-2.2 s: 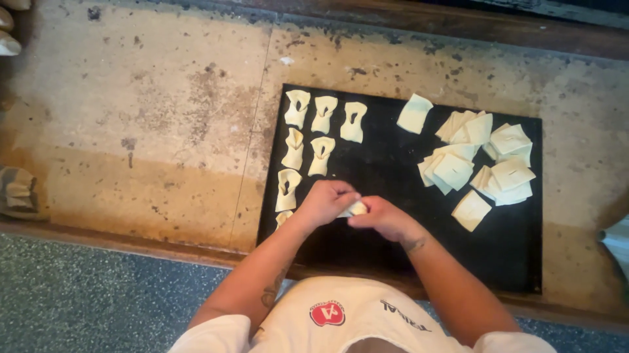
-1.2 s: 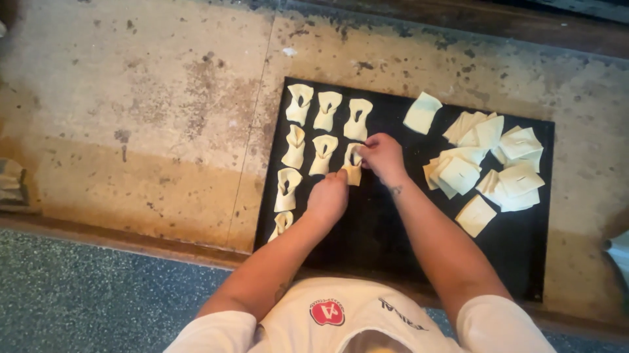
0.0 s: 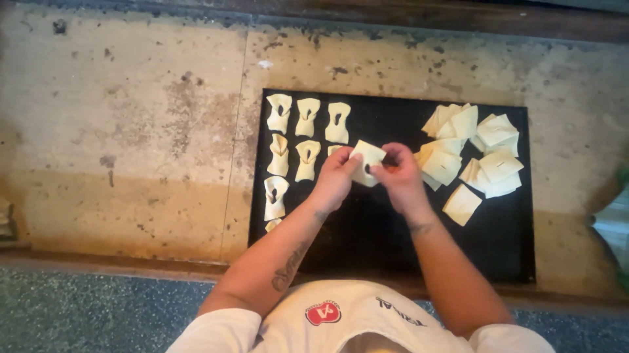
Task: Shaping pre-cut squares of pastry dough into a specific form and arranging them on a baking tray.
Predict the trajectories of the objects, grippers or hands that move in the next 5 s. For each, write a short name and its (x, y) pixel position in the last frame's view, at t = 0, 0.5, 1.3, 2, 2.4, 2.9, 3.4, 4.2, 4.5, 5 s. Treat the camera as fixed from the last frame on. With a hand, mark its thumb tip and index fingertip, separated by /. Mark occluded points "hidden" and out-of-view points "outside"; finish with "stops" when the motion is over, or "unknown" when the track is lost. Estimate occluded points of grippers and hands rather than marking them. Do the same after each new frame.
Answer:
slit pastry dough piece: (367, 163) (362, 214) (367, 172) (367, 123) stops
stack of dough squares: (453, 122) (453, 122) (453, 122) (453, 122) (453, 122) (451, 124) (463, 120) (420, 239) stops
flat dough square: hidden hidden hidden hidden hidden hidden hidden (442, 121) (442, 122) (541, 126)
left hand: (359, 155)/(364, 156) (365, 185)/(367, 186) (356, 188)/(356, 187) (357, 142)/(360, 145) (356, 147)/(356, 144) (369, 208)/(372, 199) (355, 217)/(357, 210) (357, 233)/(360, 226) (354, 233)/(357, 225) (378, 230)/(380, 224)
right hand: (373, 170)/(384, 149) (374, 209)/(359, 215) (374, 157)/(377, 156) (376, 109)/(378, 109) (376, 111)/(381, 101) (461, 118)/(469, 122) (459, 120)/(478, 116) (450, 160)/(453, 160) (443, 119)/(457, 123) (533, 135)/(542, 140)

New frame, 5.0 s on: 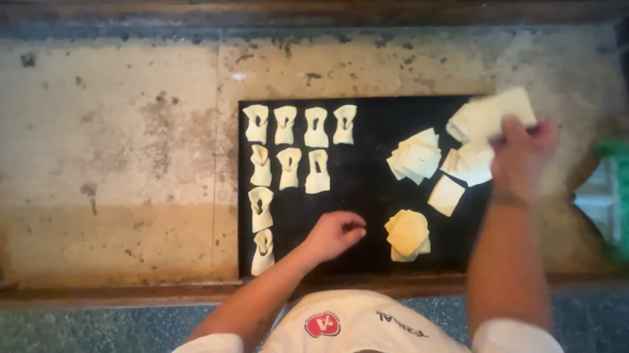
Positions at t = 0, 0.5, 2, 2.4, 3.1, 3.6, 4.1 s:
flat dough square: (509, 111) (441, 237) (464, 226) (464, 228) hidden hidden hidden
stack of dough squares: (414, 156) (418, 157) (468, 251) stops
stack of dough squares: (470, 124) (470, 124) (467, 120) (487, 203) (473, 210) stops
slit pastry dough piece: hidden hidden hidden hidden (415, 220) (353, 197) (364, 193)
left hand: (364, 229)/(366, 223) (423, 161)/(403, 137) (468, 241)/(462, 226) (431, 253)/(430, 243) (408, 241)/(397, 209) (359, 198)/(363, 203) (367, 165)/(370, 183)
right hand: (503, 121)/(512, 124) (469, 201)/(482, 197) (466, 126)/(481, 117) (488, 208)/(492, 196) (419, 223)/(421, 203) (368, 209)/(360, 197) (373, 180)/(375, 179)

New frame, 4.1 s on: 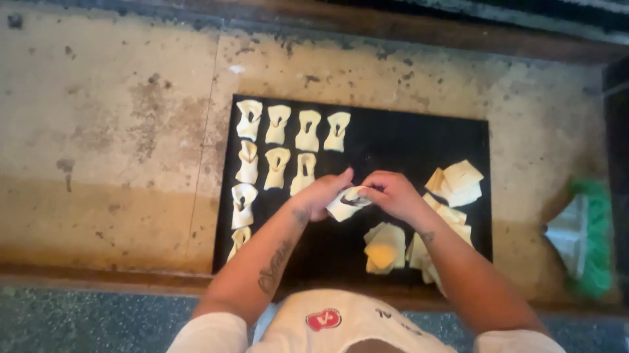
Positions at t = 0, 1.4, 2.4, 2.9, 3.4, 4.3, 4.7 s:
slit pastry dough piece: (349, 202) (363, 132) stops
slit pastry dough piece: (462, 176) (460, 176) (381, 183) (373, 201) (390, 151) (389, 133) (389, 133)
slit pastry dough piece: hidden hidden (463, 183) (463, 183) (463, 183) (456, 186) (425, 197)
left hand: (355, 175)/(356, 193) (364, 216)/(362, 209) (390, 178)/(385, 183) (384, 178)/(380, 197) (378, 170)/(375, 165) (418, 209)/(419, 190) (419, 187)/(420, 191)
right hand: (359, 190)/(361, 190) (469, 175)/(480, 171) (383, 197)/(378, 182) (381, 200)/(383, 197) (395, 139)/(398, 141) (458, 183)/(457, 180) (431, 196)/(446, 171)

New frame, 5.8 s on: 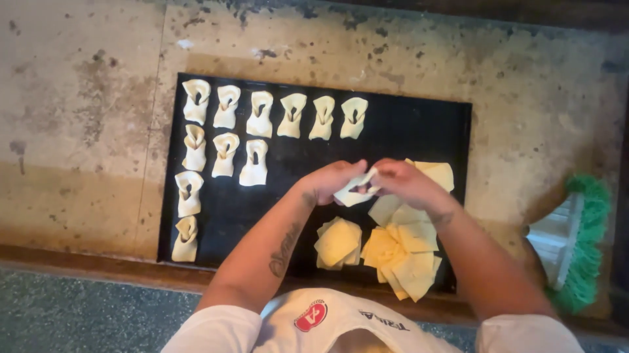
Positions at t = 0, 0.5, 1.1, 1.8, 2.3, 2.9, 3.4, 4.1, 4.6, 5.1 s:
slit pastry dough piece: (358, 188) (386, 144) (386, 119) stops
slit pastry dough piece: (436, 176) (436, 176) (436, 176) (436, 176) (436, 176) (430, 180) (403, 184) (409, 210) (419, 135) (414, 133)
left hand: (368, 167)/(364, 185) (374, 168)/(374, 151) (366, 187)/(365, 177) (221, 270)/(222, 262) (201, 281)/(202, 278) (244, 250)/(245, 249) (396, 197)/(389, 183) (423, 192)/(415, 185) (426, 154)/(411, 143) (412, 186)/(416, 169)
right hand: (371, 176)/(369, 173) (389, 128)/(393, 120) (393, 113)/(389, 108) (267, 130)/(284, 115) (180, 134)/(195, 120) (440, 180)/(450, 166) (404, 188)/(411, 172) (425, 215)/(414, 215) (418, 122)/(424, 117) (439, 180)/(440, 168)

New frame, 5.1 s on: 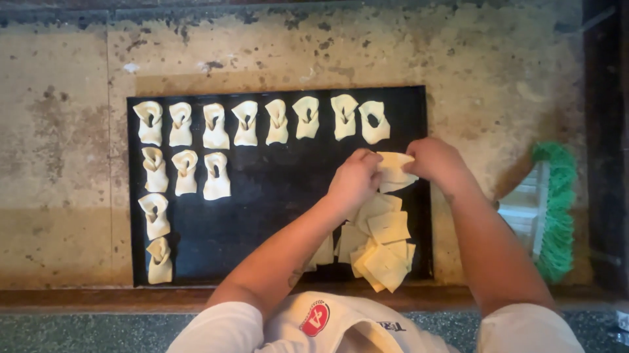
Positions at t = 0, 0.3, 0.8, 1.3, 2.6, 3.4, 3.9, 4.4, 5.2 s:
slit pastry dough piece: (395, 167) (389, 177) (355, 190) (369, 218) (406, 138) (403, 115) stops
left hand: (379, 177)/(380, 159) (382, 174)/(381, 166) (349, 179)/(356, 179) (371, 195)/(364, 197) (375, 143)/(377, 141) (394, 144)/(396, 145) (338, 136)/(340, 130) (308, 137)/(309, 131) (381, 190)/(382, 168)
right hand: (407, 167)/(408, 154) (395, 164)/(393, 154) (367, 187)/(375, 166) (367, 226)/(357, 208) (383, 108)/(388, 98) (408, 93)/(408, 95) (340, 104)/(335, 99) (315, 97)/(316, 99) (402, 181)/(402, 170)

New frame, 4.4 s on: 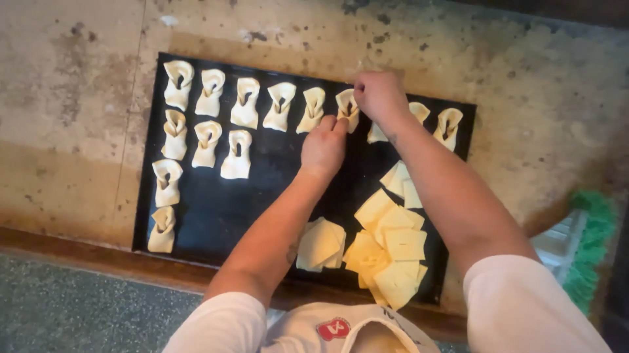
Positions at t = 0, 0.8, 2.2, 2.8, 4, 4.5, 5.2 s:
slit pastry dough piece: (411, 191) (414, 182) (279, 172) (273, 152) (266, 154) stops
slit pastry dough piece: hidden hidden (400, 187) (400, 187) (400, 187) (412, 179) (326, 222)
left hand: (339, 131)/(342, 124) (407, 204)/(414, 182) (271, 198)/(262, 175) (266, 181)/(266, 168) (265, 179)/(268, 174) (294, 218)/(295, 210) (346, 202)/(348, 196)
right hand: (356, 90)/(356, 92) (430, 198)/(431, 187) (282, 159)/(294, 155) (320, 157)/(324, 155) (281, 140)/(283, 135) (434, 184)/(446, 175) (348, 211)/(357, 191)

